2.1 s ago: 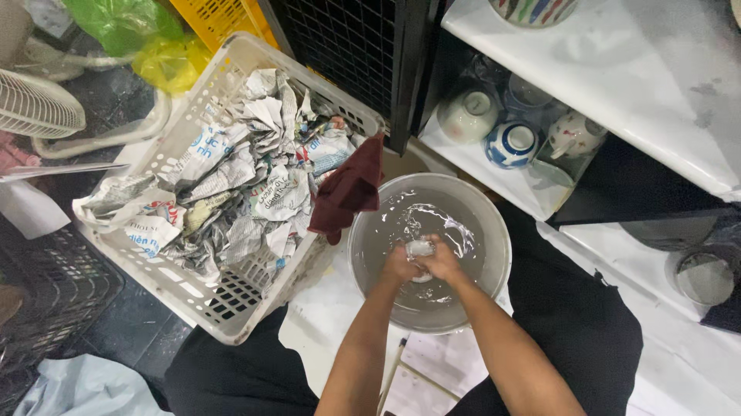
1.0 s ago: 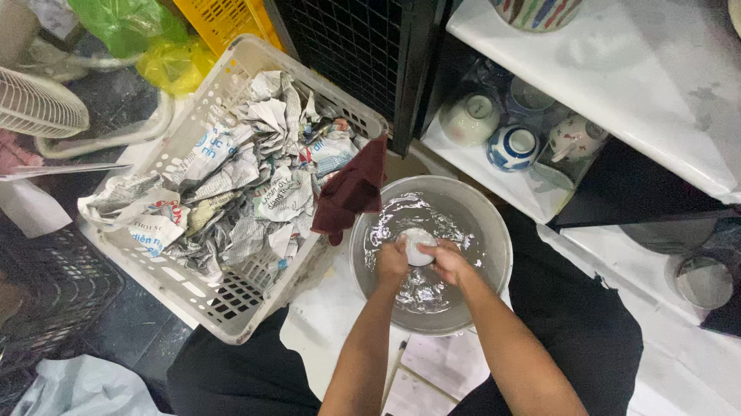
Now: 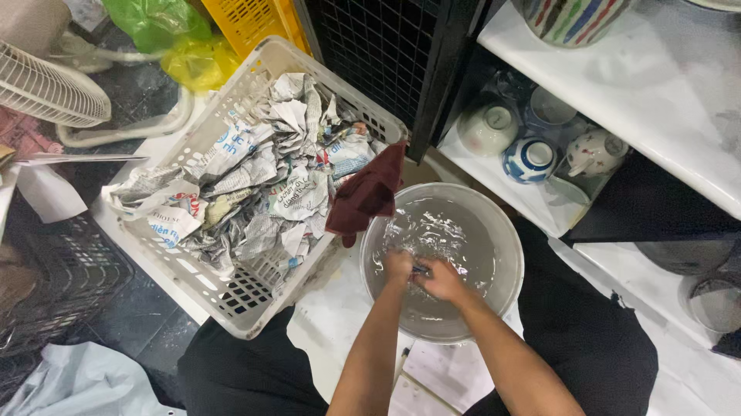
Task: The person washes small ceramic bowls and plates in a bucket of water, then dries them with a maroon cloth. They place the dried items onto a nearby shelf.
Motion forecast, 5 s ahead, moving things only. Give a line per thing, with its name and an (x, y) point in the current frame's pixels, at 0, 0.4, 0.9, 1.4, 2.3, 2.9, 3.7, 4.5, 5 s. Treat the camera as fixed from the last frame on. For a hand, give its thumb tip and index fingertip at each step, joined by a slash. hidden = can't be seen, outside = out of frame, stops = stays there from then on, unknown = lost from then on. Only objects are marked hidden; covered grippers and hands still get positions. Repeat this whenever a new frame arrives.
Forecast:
small blue-and-white ceramic bowl: (418, 269) (425, 254) (427, 259) (423, 250) (398, 276) (393, 258) (387, 257) hidden hidden
maroon cloth: (367, 195) (367, 195) (367, 195) (367, 195) (367, 195) (367, 195) (369, 195) (361, 228) (369, 237)
left hand: (405, 249)/(405, 249) (421, 237)/(412, 249) (430, 251)/(421, 238) (410, 230)/(417, 243) (399, 267)/(394, 269) (382, 272)/(394, 251) (383, 248)/(381, 245) (333, 195)/(371, 192) (352, 227)/(359, 231)
right hand: (416, 277)/(416, 259) (422, 250)/(427, 257) (432, 246)/(427, 247) (424, 246)/(426, 244) (400, 311)/(402, 283) (446, 279)/(426, 246) (383, 210)/(392, 190) (362, 286)/(337, 276) (373, 246)/(391, 199)

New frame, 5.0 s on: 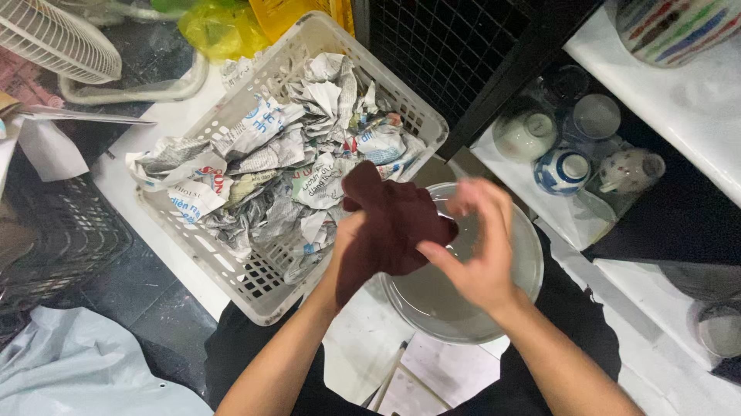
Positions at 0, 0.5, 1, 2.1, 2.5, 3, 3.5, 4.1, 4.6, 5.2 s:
maroon cloth: (391, 229) (387, 234) (395, 212) (411, 221) (411, 221) (415, 226) (398, 224) (403, 225) (409, 224) (397, 214)
left hand: (384, 220)/(390, 224) (390, 224)/(376, 208) (332, 193)/(328, 164) (392, 209)/(389, 205) (415, 228)/(403, 203) (411, 236)/(408, 198) (383, 208)/(387, 195) (387, 212)/(383, 204) (415, 219)/(401, 193) (393, 220)/(384, 183)
right hand: (426, 247)/(454, 202) (408, 245)/(402, 214) (430, 214)/(425, 197) (422, 204)/(417, 202) (426, 203)/(421, 187) (433, 201)/(430, 182) (420, 208)/(413, 184) (425, 203)/(424, 188) (432, 204)/(433, 185) (426, 206)/(423, 192)

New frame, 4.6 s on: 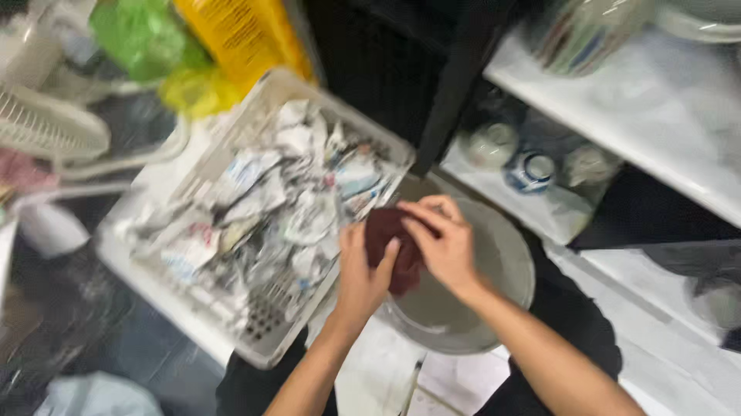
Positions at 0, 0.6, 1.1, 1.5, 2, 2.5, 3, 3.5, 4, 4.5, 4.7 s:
maroon cloth: (396, 244) (383, 236) (389, 259) (386, 243) (388, 240) (385, 256) (394, 234) (393, 238) (385, 245) (406, 222) (405, 223)
left hand: (395, 241)/(378, 218) (377, 244)/(363, 210) (376, 243)/(374, 237) (373, 237)/(369, 219) (367, 229)/(365, 214) (379, 241)/(376, 234) (386, 236)/(375, 209) (394, 239)/(374, 201) (371, 225)/(370, 223) (378, 255)/(373, 200) (398, 252)/(381, 205)
right hand: (411, 224)/(409, 205) (405, 226)/(402, 213) (401, 234)/(404, 236) (404, 226)/(403, 218) (406, 226)/(402, 220) (398, 237)/(400, 236) (413, 215)/(410, 211) (409, 216)/(406, 218) (400, 235)/(392, 222) (439, 194)/(421, 194) (418, 205)/(412, 193)

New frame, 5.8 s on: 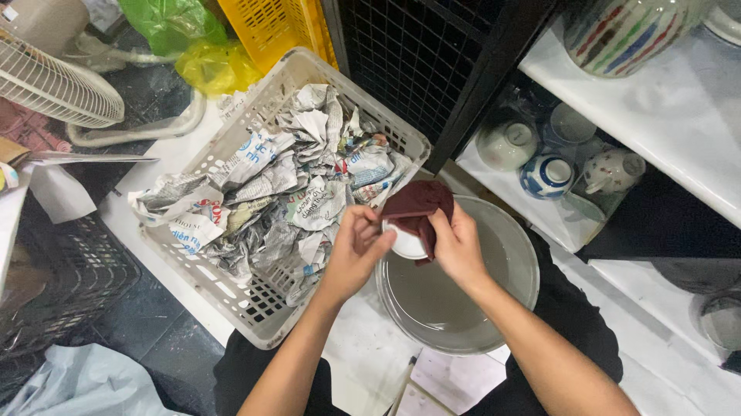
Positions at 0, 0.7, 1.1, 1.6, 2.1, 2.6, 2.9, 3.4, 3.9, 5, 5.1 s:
small blue-and-white ceramic bowl: (408, 237) (415, 266) (411, 265) (404, 243) (412, 271) (403, 250) (398, 244) (417, 247) (407, 247) stops
maroon cloth: (419, 210) (412, 230) (410, 242) (425, 227) (413, 243) (421, 231) (414, 229) (430, 220) (424, 217) (415, 221) (415, 221)
left hand: (391, 232)/(378, 216) (393, 247)/(383, 255) (391, 244)/(366, 256) (383, 234)/(383, 253) (392, 244)/(379, 256) (384, 229)/(378, 253) (373, 224)/(373, 245) (397, 237)/(417, 233) (388, 229)/(411, 218) (389, 234)/(404, 240) (385, 232)/(400, 230)
right hand: (431, 209)/(421, 199) (409, 245)/(416, 195) (410, 240)/(408, 228) (430, 222)/(420, 215) (412, 244)/(409, 230) (426, 219)/(413, 214) (425, 223)/(414, 220) (423, 213)/(434, 204) (407, 235)/(440, 193) (408, 241)/(432, 200) (407, 241)/(426, 202)

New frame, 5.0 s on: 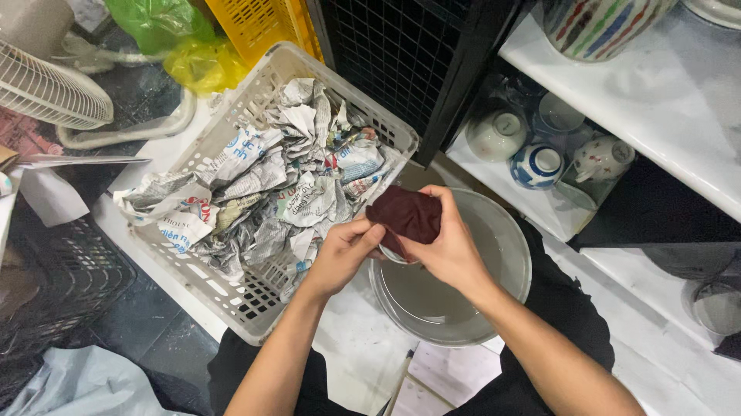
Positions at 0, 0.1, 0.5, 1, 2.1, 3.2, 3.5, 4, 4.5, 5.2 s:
small blue-and-white ceramic bowl: (397, 248) (394, 246) (402, 237) (406, 249) (387, 216) (404, 251) (412, 239) (407, 246) (411, 232) (393, 227)
maroon cloth: (405, 216) (405, 216) (414, 212) (407, 211) (425, 214) (420, 219) (431, 218) (429, 220) (430, 229) (419, 225)
left hand: (379, 230)/(395, 236) (375, 228)/(391, 226) (371, 232)/(387, 219) (389, 234)/(391, 227) (366, 218)/(360, 216) (369, 259)/(390, 234) (387, 257)/(400, 229) (373, 262)/(388, 228) (400, 263)/(399, 225) (364, 216)/(390, 224)
right hand: (398, 237)/(422, 195) (397, 237)/(416, 197) (430, 210)/(418, 215) (435, 217)/(404, 219) (430, 229)/(417, 226) (416, 231)/(412, 222) (426, 213)/(418, 211) (423, 219)/(415, 218) (435, 207)/(417, 213) (406, 231)/(405, 215)

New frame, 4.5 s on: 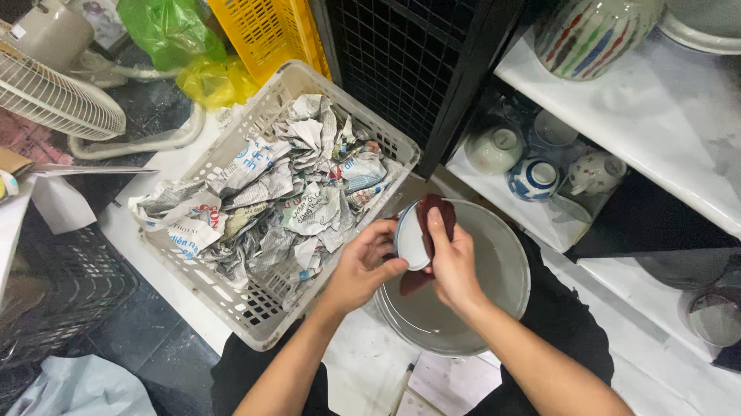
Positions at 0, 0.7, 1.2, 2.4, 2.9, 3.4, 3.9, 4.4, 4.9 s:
small blue-and-white ceramic bowl: (413, 237) (397, 233) (433, 253) outside hidden hidden hidden outside outside
maroon cloth: (432, 235) (421, 229) (458, 234) (615, 333) (652, 356) (687, 380) (722, 403) outside outside
left hand: (404, 265)/(402, 229) (369, 221)/(393, 229) (409, 257)/(421, 231) outside outside outside outside outside outside
right hand: (437, 213)/(419, 220) (410, 235)/(408, 220) (475, 224)/(452, 235) outside/(666, 387) outside/(694, 404) outside/(715, 411) outside outside outside

